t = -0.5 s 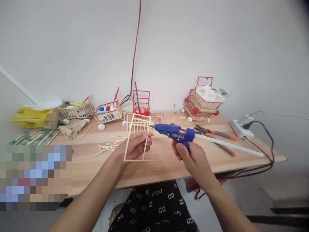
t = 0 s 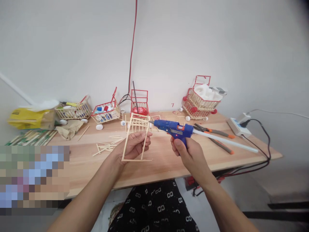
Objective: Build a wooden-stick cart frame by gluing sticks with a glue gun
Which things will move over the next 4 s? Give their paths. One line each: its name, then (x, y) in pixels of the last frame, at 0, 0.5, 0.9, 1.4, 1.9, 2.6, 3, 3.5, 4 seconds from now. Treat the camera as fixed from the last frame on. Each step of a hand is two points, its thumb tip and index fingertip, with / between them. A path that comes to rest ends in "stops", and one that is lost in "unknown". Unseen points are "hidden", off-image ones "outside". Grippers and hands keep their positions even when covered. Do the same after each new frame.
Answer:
blue hot glue gun: (175, 129) (174, 130) (175, 130) (176, 129) (164, 135) (211, 127) (221, 132) (218, 134) (218, 134)
ladder-shaped wooden stick frame: (137, 137) (136, 137) (136, 138) (137, 139) (138, 139) (118, 133) (124, 131) (138, 131) (138, 130)
left hand: (148, 135)/(151, 136) (147, 135)/(150, 135) (146, 135)/(150, 136) (148, 138)/(151, 139) (149, 138)/(151, 141) (132, 127)/(131, 127) (127, 124)/(127, 124) (136, 124)/(139, 125) (133, 122)/(136, 124)
right hand: (175, 140)/(171, 142) (174, 140)/(172, 145) (174, 140)/(172, 145) (174, 140)/(170, 143) (164, 145)/(160, 147) (213, 135)/(213, 131) (221, 135)/(224, 131) (226, 131)/(224, 128) (162, 131)/(159, 132)

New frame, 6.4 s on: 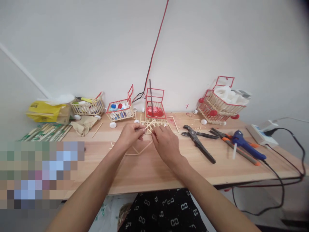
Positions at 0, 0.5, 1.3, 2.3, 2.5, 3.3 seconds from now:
right hand: (153, 133)/(153, 135) (153, 132)/(153, 133) (154, 138)/(155, 142) (152, 141)/(155, 142) stops

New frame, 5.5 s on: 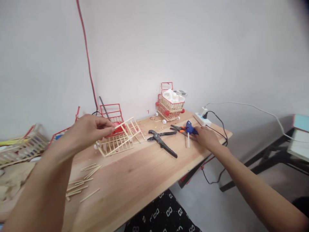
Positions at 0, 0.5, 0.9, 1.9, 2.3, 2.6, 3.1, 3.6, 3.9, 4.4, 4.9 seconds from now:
blue hot glue gun: (191, 129) (199, 122) (170, 135) (149, 142) (149, 142) (149, 141) (153, 139) (150, 143) (149, 143) (151, 142) (165, 134)
ladder-shaped wooden stick frame: (121, 137) (118, 137) (116, 138) (113, 142) stops
short wooden stick: (127, 133) (124, 132) (121, 133) (119, 137) stops
left hand: (114, 131)/(114, 135) (110, 131)/(112, 135) (105, 133)/(110, 135) (106, 136)/(109, 140) (106, 136)/(110, 140) (107, 136)/(110, 140) stops
right hand: (196, 134)/(196, 130) (195, 126)/(196, 125) (168, 143)/(165, 146) (148, 150)/(152, 156) (147, 150)/(150, 156) (148, 150)/(151, 155) (152, 147)/(156, 153) (150, 153)/(151, 156) (149, 152)/(150, 155) (150, 151)/(152, 152) (161, 142)/(162, 151)

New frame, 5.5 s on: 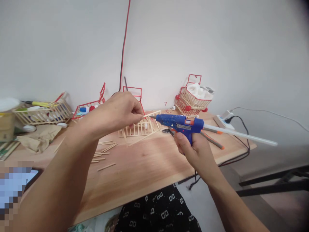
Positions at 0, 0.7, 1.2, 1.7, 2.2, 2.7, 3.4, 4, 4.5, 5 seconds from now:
blue hot glue gun: (182, 124) (182, 124) (183, 124) (185, 125) (220, 115) (236, 126) (228, 130) stops
ladder-shaped wooden stick frame: (142, 127) (143, 128) (143, 128) (144, 128) (148, 121) (170, 116) (184, 110) stops
short wooden stick: (150, 124) (151, 125) (151, 125) (151, 124) (154, 122) (176, 115) (191, 113) (192, 112) stops
left hand: (137, 118)/(134, 126) (138, 119)/(136, 126) (138, 119)/(137, 125) (137, 118)/(136, 125) (148, 114)/(146, 118) (166, 116)/(166, 117) (177, 123)/(186, 125) stops
right hand: (176, 133)/(181, 145) (176, 133)/(180, 145) (178, 133)/(183, 146) (179, 134)/(181, 143) (220, 121)/(203, 125) (240, 133)/(219, 141) (229, 136)/(221, 152) (225, 135)/(216, 148) (226, 135)/(224, 152) (227, 137)/(232, 156)

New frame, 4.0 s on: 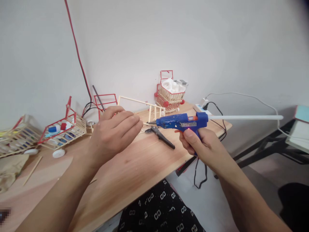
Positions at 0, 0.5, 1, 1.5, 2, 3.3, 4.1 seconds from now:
blue hot glue gun: (185, 122) (185, 122) (186, 122) (186, 122) (194, 114) (188, 113) (192, 114)
left hand: (138, 128)/(146, 128) (138, 127)/(145, 128) (138, 127)/(146, 128) (139, 126)/(144, 127) (140, 131)/(147, 131) (142, 134)/(151, 132) (143, 134)/(151, 133)
right hand: (184, 129)/(182, 142) (184, 130)/(189, 145) (184, 131)/(194, 147) (186, 131)/(194, 147) (192, 121)/(188, 136) (185, 121)/(192, 136) (189, 121)/(191, 134)

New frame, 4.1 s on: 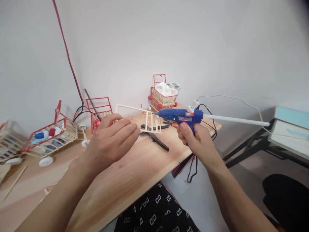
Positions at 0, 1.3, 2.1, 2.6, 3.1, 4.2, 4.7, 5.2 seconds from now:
blue hot glue gun: (183, 117) (186, 117) (181, 117) (183, 117) (187, 126) (183, 126) (200, 115) (187, 124)
ladder-shaped wooden stick frame: (139, 119) (138, 118) (138, 118) (138, 117) (134, 114) (132, 114) (93, 91) (112, 110)
short wooden stick: (147, 121) (146, 120) (146, 121) (145, 120) (142, 115) (140, 115) (104, 88) (121, 108)
left hand: (136, 137)/(145, 136) (135, 136)/(144, 135) (136, 137)/(143, 136) (133, 134)/(141, 133) (131, 131)/(138, 129) (129, 129)/(137, 128) (92, 114)/(98, 99) (105, 126)/(114, 121)
right hand: (180, 124)/(183, 136) (184, 124)/(189, 138) (178, 123)/(187, 139) (180, 124)/(184, 136) (187, 132)/(181, 143) (182, 133)/(183, 145) (199, 123)/(199, 116) (189, 128)/(188, 123)

